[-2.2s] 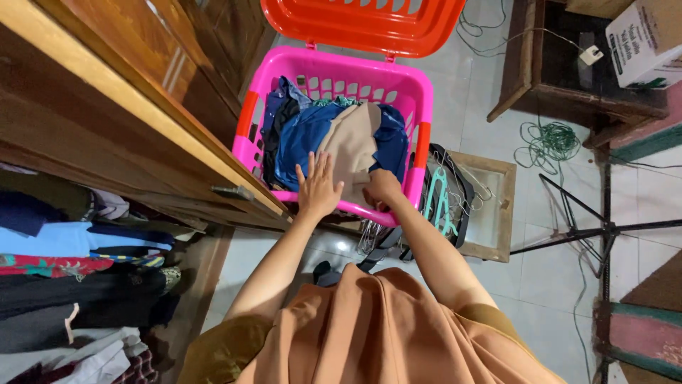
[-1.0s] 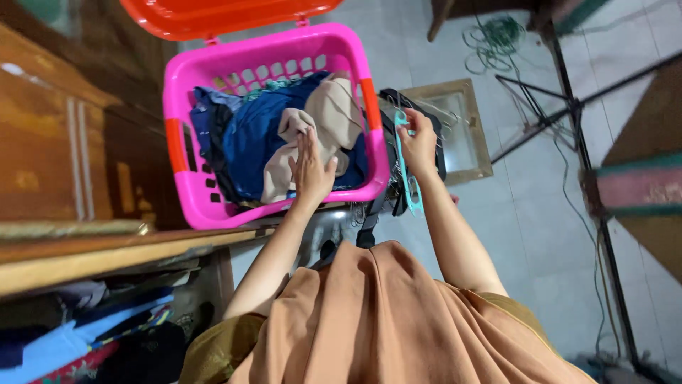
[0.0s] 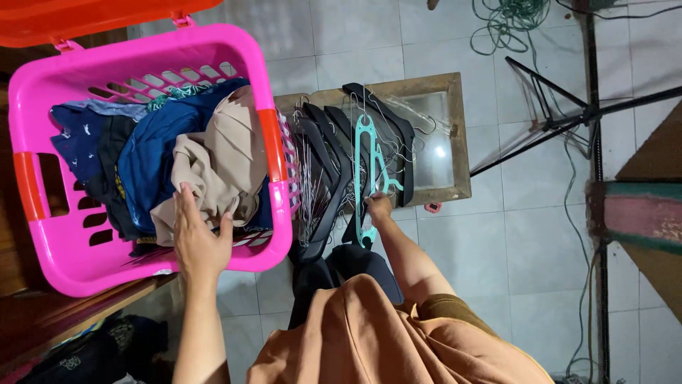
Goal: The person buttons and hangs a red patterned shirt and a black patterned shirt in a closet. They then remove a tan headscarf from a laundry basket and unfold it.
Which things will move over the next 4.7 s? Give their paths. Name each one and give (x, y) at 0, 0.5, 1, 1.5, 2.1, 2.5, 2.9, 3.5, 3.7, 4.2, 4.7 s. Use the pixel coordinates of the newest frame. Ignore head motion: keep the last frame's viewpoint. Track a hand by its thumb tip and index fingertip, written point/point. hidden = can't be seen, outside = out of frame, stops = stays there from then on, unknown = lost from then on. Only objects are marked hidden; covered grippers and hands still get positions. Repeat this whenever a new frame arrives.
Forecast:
tan headscarf: (218, 165) (222, 167) (223, 174) (211, 181) (216, 207) (209, 203) (228, 272) (221, 281) (202, 273) (229, 289) (222, 312)
thin wire hanger: hidden (380, 169) (378, 158) (398, 136) (362, 213) (358, 226) (283, 247) (243, 244) (241, 254) (268, 258) (234, 275)
left hand: (228, 213)/(180, 182) (228, 215)/(184, 182) (227, 214)/(191, 185) (214, 223)/(190, 195) (233, 209)/(211, 191) (243, 179)/(245, 166) (196, 271)/(195, 258) (176, 253)/(176, 246) (169, 248)/(169, 241) (169, 267)/(167, 263) (192, 300)/(185, 296)
right hand: (363, 196)/(370, 196) (375, 188)/(376, 190) (374, 175)/(369, 175) (381, 165)/(385, 153) (377, 198)/(375, 202) (376, 221)/(369, 216) (266, 287)/(264, 230) (239, 267)/(248, 261) (228, 310)/(231, 275) (259, 265)/(262, 251) (250, 279)/(243, 266)

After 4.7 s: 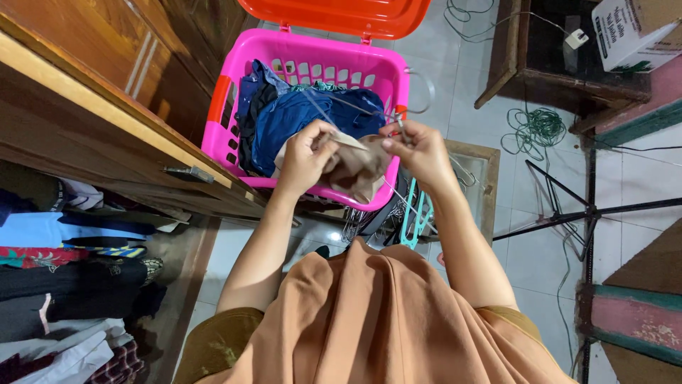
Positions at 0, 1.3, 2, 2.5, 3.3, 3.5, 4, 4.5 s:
tan headscarf: (352, 165) (351, 165) (341, 150) (344, 151) (339, 136) (346, 184) (326, 220) (348, 203)
thin wire hanger: (373, 139) (354, 113) (372, 153) (389, 144) (393, 142) (373, 162) (402, 165) (441, 169)
left hand: (340, 145)/(336, 141) (362, 151)/(356, 124) (330, 105)/(327, 109) (326, 133)/(318, 123) (325, 146)/(331, 128) (336, 190)/(331, 179) (313, 207)/(312, 203) (297, 150)/(293, 151)
right hand: (384, 143)/(383, 133) (361, 147)/(363, 129) (351, 183)/(367, 152) (393, 149)/(392, 139) (383, 151)/(383, 139) (345, 187)/(344, 161) (353, 221)/(346, 208) (430, 168)/(429, 159)

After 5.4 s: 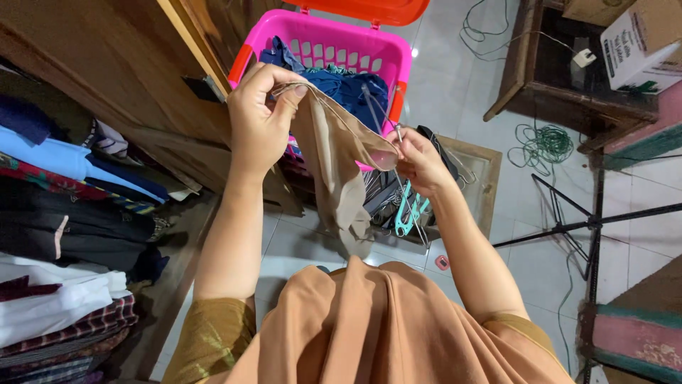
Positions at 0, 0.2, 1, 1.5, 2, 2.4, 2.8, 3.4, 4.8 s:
tan headscarf: (341, 160) (340, 156) (333, 153) (330, 153) (332, 165) (352, 189) (364, 204) (360, 216) (356, 177)
thin wire hanger: (396, 155) (390, 150) (388, 101) (374, 113) stops
left hand: (303, 81)/(299, 83) (305, 79)/(298, 81) (295, 68)/(288, 67) (305, 75)/(302, 70) (235, 63)/(237, 61) (261, 113)/(265, 109) (361, 169)/(348, 152) (375, 190)/(362, 168) (200, 127)/(177, 122)
right hand: (404, 141)/(395, 140) (398, 148)/(398, 139) (409, 86)/(385, 100) (366, 180)/(354, 162) (421, 202)/(421, 193) (488, 158)/(480, 147) (404, 160)/(399, 154) (373, 183)/(381, 172) (537, 128)/(547, 127)

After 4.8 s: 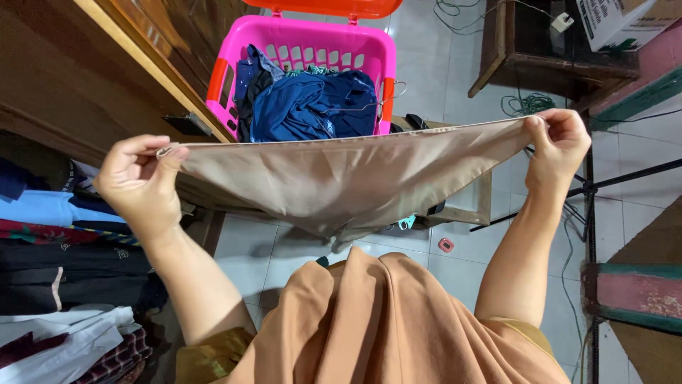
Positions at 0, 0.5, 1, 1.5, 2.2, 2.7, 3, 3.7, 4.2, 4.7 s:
tan headscarf: (346, 181) (351, 194) (338, 190) (306, 227) (320, 209) (354, 160) (335, 167) (329, 173) (335, 157) (303, 126)
left hand: (184, 144)/(159, 141) (198, 188)/(193, 161) (173, 163)/(168, 152) (103, 172)/(120, 165) (328, 172)/(319, 155) (293, 167)/(281, 162) (242, 137)/(230, 123) (217, 120)/(214, 116) (251, 100)/(256, 98) (367, 153)/(290, 107)
right hand: (530, 115)/(540, 113) (535, 127)/(548, 121) (540, 133)/(545, 127) (495, 241)/(490, 242) (352, 149)/(342, 141) (444, 96)/(452, 86) (437, 124)/(444, 104) (439, 116)/(444, 112) (430, 89)/(434, 89) (348, 180)/(344, 168)

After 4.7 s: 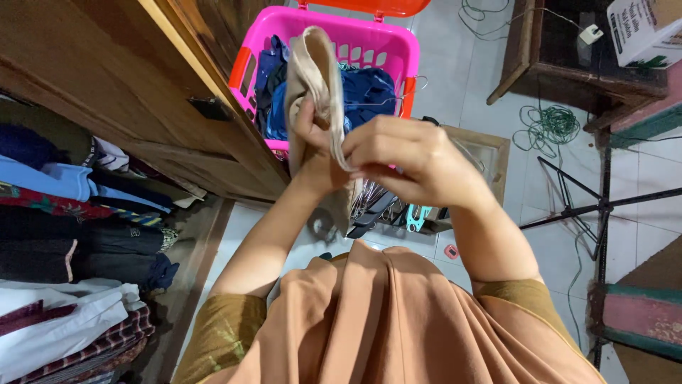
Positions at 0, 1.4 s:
tan headscarf: (318, 117) (354, 57)
thin wire hanger: (384, 103) (329, 152)
left hand: (377, 150)/(305, 99) (422, 55)/(373, 13)
right hand: (361, 172)/(359, 159) (439, 148)/(425, 143)

